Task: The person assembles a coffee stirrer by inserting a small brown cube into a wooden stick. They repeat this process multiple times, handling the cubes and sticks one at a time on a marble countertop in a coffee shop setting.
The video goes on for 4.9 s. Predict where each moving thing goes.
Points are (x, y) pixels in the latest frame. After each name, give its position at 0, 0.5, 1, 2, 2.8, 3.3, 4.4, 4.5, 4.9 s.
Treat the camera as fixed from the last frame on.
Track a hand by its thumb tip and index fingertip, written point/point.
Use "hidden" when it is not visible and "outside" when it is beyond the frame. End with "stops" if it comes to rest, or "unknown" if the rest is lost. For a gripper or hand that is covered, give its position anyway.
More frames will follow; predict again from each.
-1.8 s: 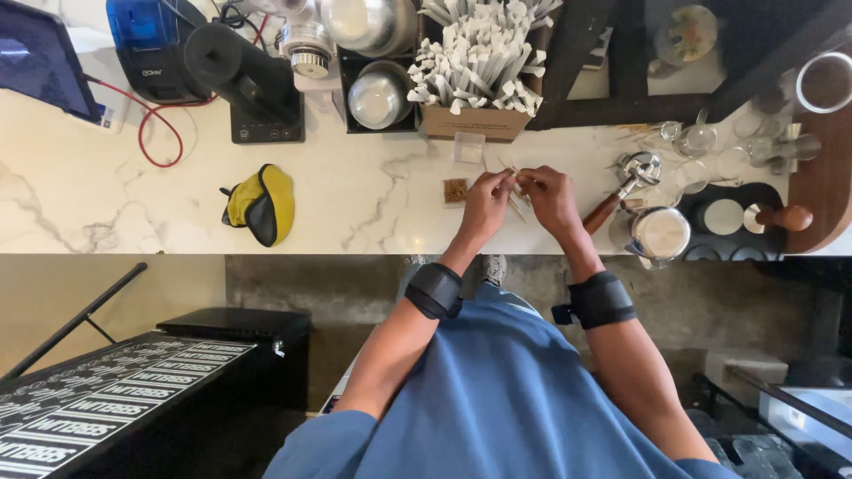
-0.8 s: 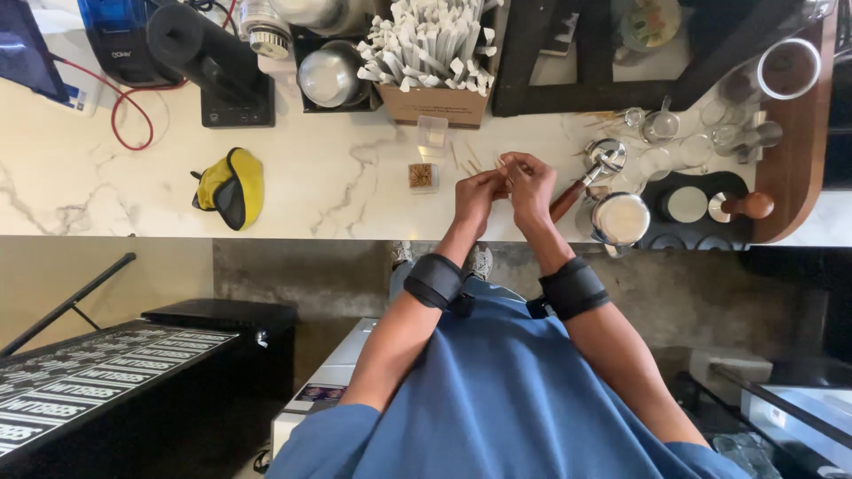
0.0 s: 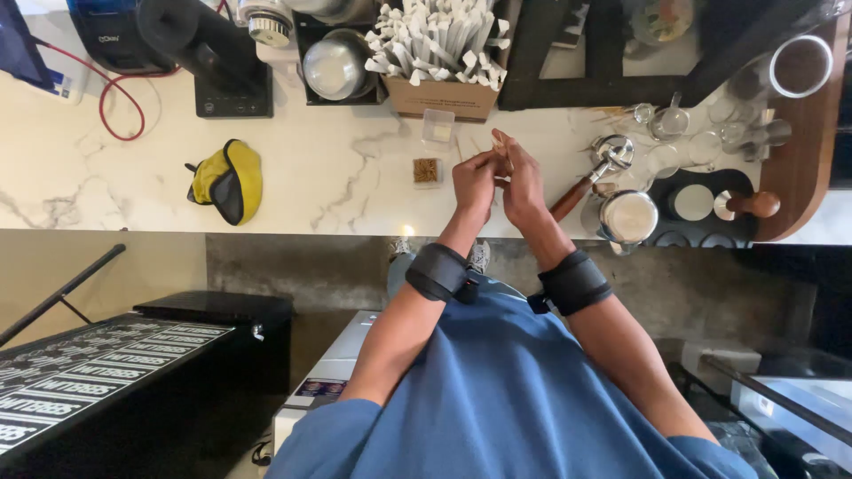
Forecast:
bunch of wooden toothpicks: (501, 170) (474, 152) (444, 174) (414, 167) hidden hidden hidden hidden hidden
left hand: (498, 160)/(508, 157) (470, 158)/(481, 155) (440, 170)/(450, 173) (410, 169)/(418, 161) (410, 177)/(415, 168) (405, 179)/(409, 169) (397, 178)/(399, 156) (405, 191)/(404, 146) (409, 194)/(409, 148)
right hand: (514, 142)/(495, 132) (487, 155)/(479, 134) (449, 152)/(438, 148) (411, 164)/(411, 152) (426, 178)/(421, 164) (416, 199)/(401, 163) (427, 204)/(425, 160) (427, 207)/(419, 163) (418, 196)/(412, 159)

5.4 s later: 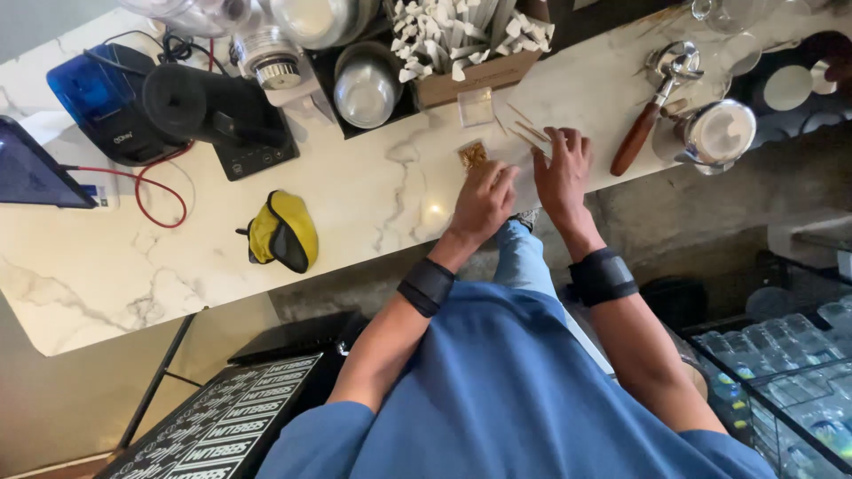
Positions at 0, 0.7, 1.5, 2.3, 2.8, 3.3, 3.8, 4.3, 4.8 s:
few wooden toothpicks: (528, 132) (528, 132) (528, 132) (528, 132) (528, 132) (528, 132) (528, 132) (557, 151) (557, 152)
left hand: (510, 185)/(515, 169) (511, 133)/(499, 129) (532, 147)/(521, 145) (471, 160)/(467, 154) (470, 165)/(470, 159) (466, 168)/(463, 152) (463, 165)/(464, 151) (532, 166)/(547, 139) (535, 156)/(541, 143)
right hand: (538, 152)/(546, 129) (531, 119)/(536, 117) (537, 126)/(536, 115) (490, 156)/(482, 141) (497, 164)/(483, 146) (499, 164)/(498, 156) (484, 172)/(472, 157) (554, 169)/(564, 144) (570, 160)/(566, 152)

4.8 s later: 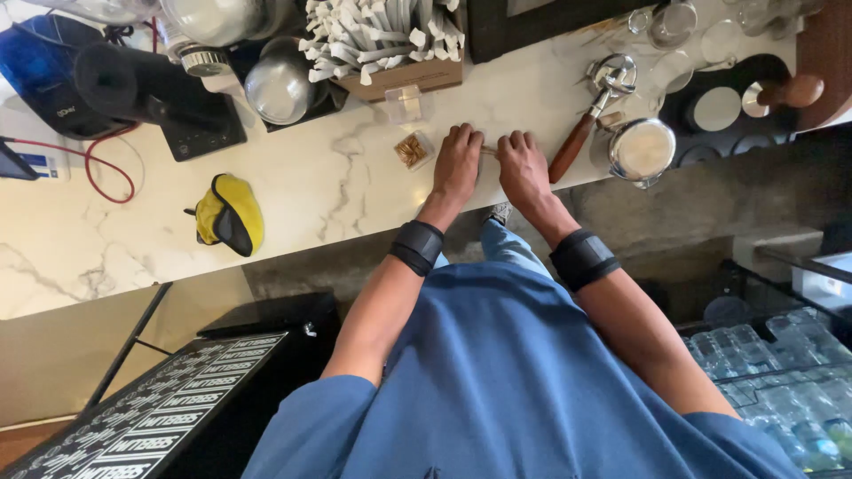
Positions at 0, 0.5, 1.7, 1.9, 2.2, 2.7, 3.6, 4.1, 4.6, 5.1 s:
few wooden toothpicks: (489, 150) (487, 148) (411, 137) (396, 146) (403, 151) hidden hidden hidden hidden hidden
left hand: (474, 151)/(480, 139) (472, 150)/(473, 142) (395, 143)/(392, 134) (394, 150)/(388, 142) (402, 158)/(399, 150) (391, 161)/(388, 141) (401, 183)/(406, 151) (468, 172)/(474, 162) (471, 165)/(474, 160) (416, 165)/(384, 133)
right hand: (507, 158)/(503, 150) (502, 160)/(503, 149) (422, 132)/(425, 126) (413, 147)/(411, 140) (420, 157)/(416, 144) (412, 156)/(410, 145) (431, 177)/(413, 146) (483, 163)/(483, 158) (487, 162)/(489, 156) (418, 140)/(418, 137)

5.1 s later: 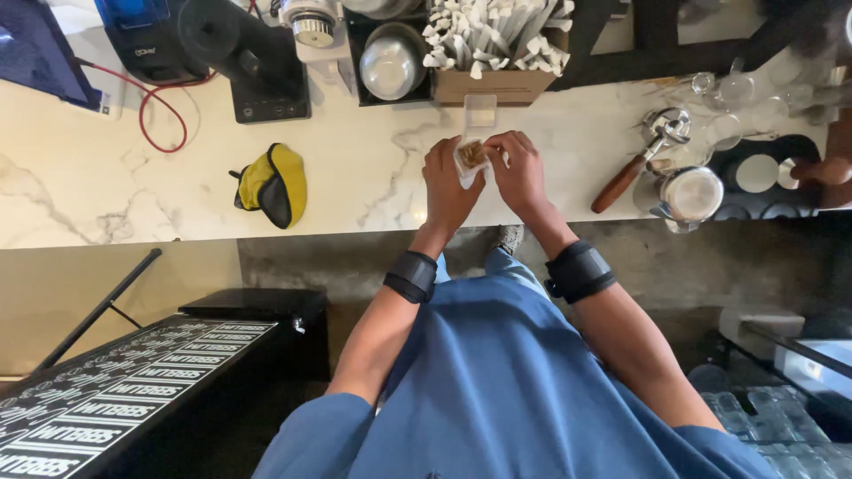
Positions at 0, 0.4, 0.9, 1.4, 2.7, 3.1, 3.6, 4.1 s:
small clear toothpick container: (471, 157) (477, 165) (536, 167) (568, 155) stops
portafilter with wooden handle: (646, 156) (646, 156) (646, 156) (637, 159) (446, 179) (417, 160) (419, 151) (393, 187)
steel pot with handle: (691, 194) (691, 194) (691, 194) (686, 195) (491, 189) (442, 160) stops
left hand: (479, 173)/(458, 136) (483, 178)/(477, 149) (537, 183)/(536, 150) (626, 189)/(615, 155) (449, 211)/(442, 207) (421, 185)/(410, 186) (435, 178)/(432, 178) (655, 176)/(660, 169)
right hand: (488, 150)/(489, 147) (490, 165)/(483, 151) (591, 185)/(591, 169) (652, 210)/(714, 163) (475, 211)/(501, 158) (427, 184)/(443, 127) (500, 177)/(517, 151) (699, 189)/(726, 162)

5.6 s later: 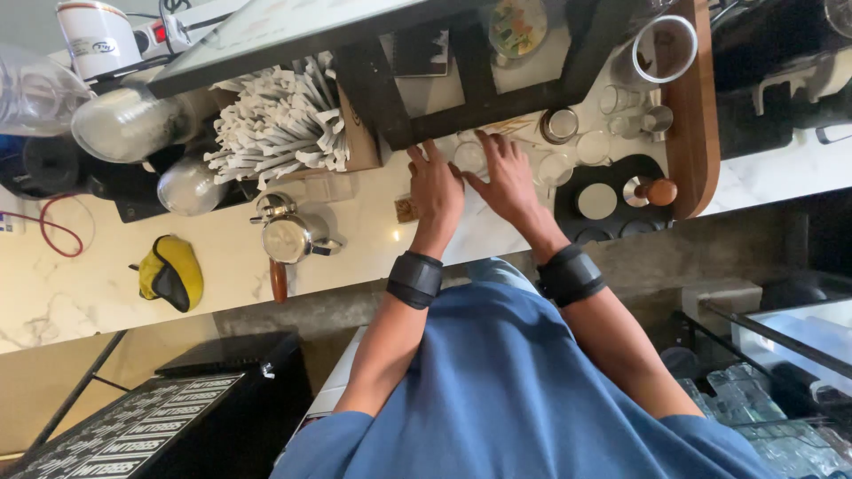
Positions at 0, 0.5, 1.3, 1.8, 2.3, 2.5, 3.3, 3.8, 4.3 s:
loose bunch of wooden toothpicks: (513, 129) (513, 129) hidden hidden (489, 158) (506, 165) (503, 169) (501, 172) hidden
clear glass cup: (470, 157) (439, 162) stops
left hand: (451, 168)/(426, 140) (474, 169)/(477, 140) (474, 184)/(478, 161) (471, 184)/(478, 162) (472, 187)/(476, 163) (489, 183)/(494, 147) (486, 186)/(482, 160) (483, 183)/(478, 155) (487, 185)/(483, 166)
right hand: (466, 173)/(480, 130) (532, 173)/(540, 149) (496, 164)/(491, 135) (488, 163)/(482, 139) (505, 161)/(499, 144) (523, 154)/(532, 136) (485, 158)/(464, 139) (515, 162)/(498, 147) (490, 162)/(478, 138)

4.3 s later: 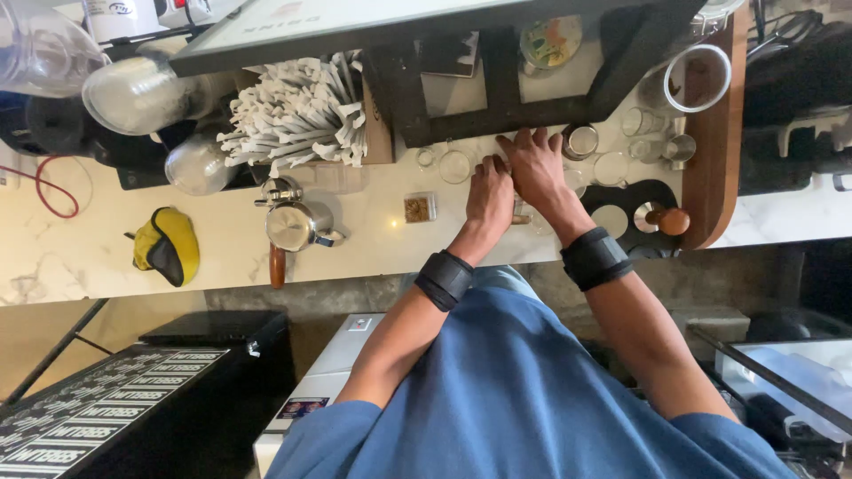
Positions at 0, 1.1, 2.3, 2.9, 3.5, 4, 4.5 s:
loose bunch of wooden toothpicks: hidden (523, 179) hidden (495, 190) (502, 188) (526, 190) hidden
clear glass cup: (575, 180) (575, 180) (575, 180) (575, 180) (575, 179) (575, 146) (560, 147)
left hand: (504, 186)/(501, 166) (507, 174)/(502, 141) (506, 177)/(507, 153) (477, 192)/(485, 183) (541, 218)/(542, 207) (517, 200)/(515, 192) (512, 175)/(508, 171)
right hand: (509, 163)/(499, 138) (543, 160)/(525, 137) (532, 177)/(520, 146) (507, 205)/(503, 168) (563, 195)/(573, 158) (560, 166)/(572, 126) (551, 169)/(555, 139)

